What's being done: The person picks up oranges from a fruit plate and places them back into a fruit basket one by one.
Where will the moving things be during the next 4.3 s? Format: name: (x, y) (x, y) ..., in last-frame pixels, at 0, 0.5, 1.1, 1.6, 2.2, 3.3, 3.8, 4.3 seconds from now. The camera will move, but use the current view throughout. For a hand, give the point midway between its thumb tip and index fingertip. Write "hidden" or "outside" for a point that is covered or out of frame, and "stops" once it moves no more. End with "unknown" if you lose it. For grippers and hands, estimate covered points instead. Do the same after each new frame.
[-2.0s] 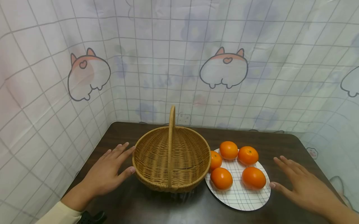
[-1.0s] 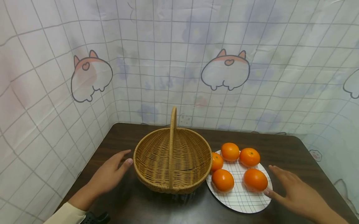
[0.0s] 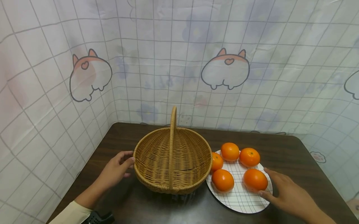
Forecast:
deep orange round fruit: (255, 180) (255, 180) (255, 180) (254, 180) (253, 173) (244, 161) (239, 157) (234, 154)
right hand: (257, 179) (254, 179) (253, 179) (252, 178) (250, 171) (242, 159) (237, 155) (233, 152)

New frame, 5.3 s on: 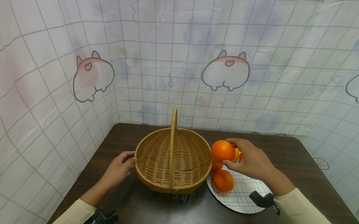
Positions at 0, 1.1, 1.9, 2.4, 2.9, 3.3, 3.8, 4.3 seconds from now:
deep orange round fruit: (223, 152) (213, 153) (210, 152) (209, 153) (180, 165) stops
right hand: (223, 151) (213, 149) (209, 149) (207, 150) (208, 151) (212, 154) (221, 158) (226, 162)

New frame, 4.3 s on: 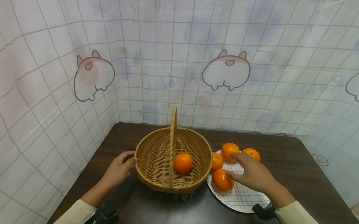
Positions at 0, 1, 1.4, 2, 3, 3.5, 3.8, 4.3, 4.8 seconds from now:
round orange: (223, 180) (223, 180) (223, 180) (222, 180) (225, 180) (229, 176) (231, 172) (232, 166) (231, 161)
right hand: (226, 161) (224, 174) (222, 175) (220, 176) (223, 176) (225, 172) (228, 169) (230, 163) (228, 157)

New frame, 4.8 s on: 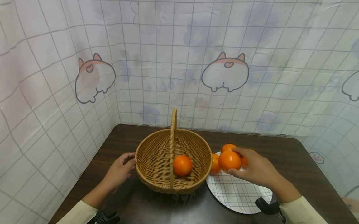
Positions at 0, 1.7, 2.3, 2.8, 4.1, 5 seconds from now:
round orange: (230, 162) (216, 153) (211, 154) (207, 155) (181, 172) (181, 172)
right hand: (228, 158) (215, 150) (209, 151) (205, 152) (208, 155) (229, 154)

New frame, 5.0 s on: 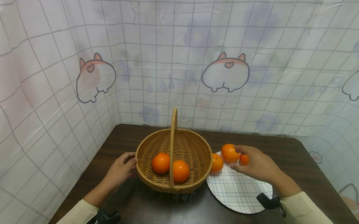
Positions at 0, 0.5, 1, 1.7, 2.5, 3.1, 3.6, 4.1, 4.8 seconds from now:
right hand: (229, 155) (238, 154) (245, 155) (249, 155) (247, 156) (246, 156) (248, 156) (249, 155) (244, 151)

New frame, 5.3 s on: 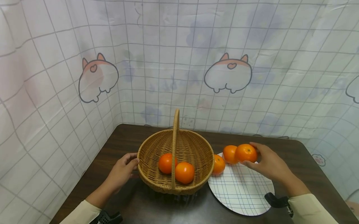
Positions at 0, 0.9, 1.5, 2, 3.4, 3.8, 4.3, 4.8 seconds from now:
orange with a pale stem spot: (246, 154) (238, 151) (232, 148) (227, 146) (218, 146) (214, 146) (210, 147) (207, 148)
right hand: (243, 151) (236, 148) (230, 146) (226, 144) (217, 143) (214, 143) (210, 144) (206, 146)

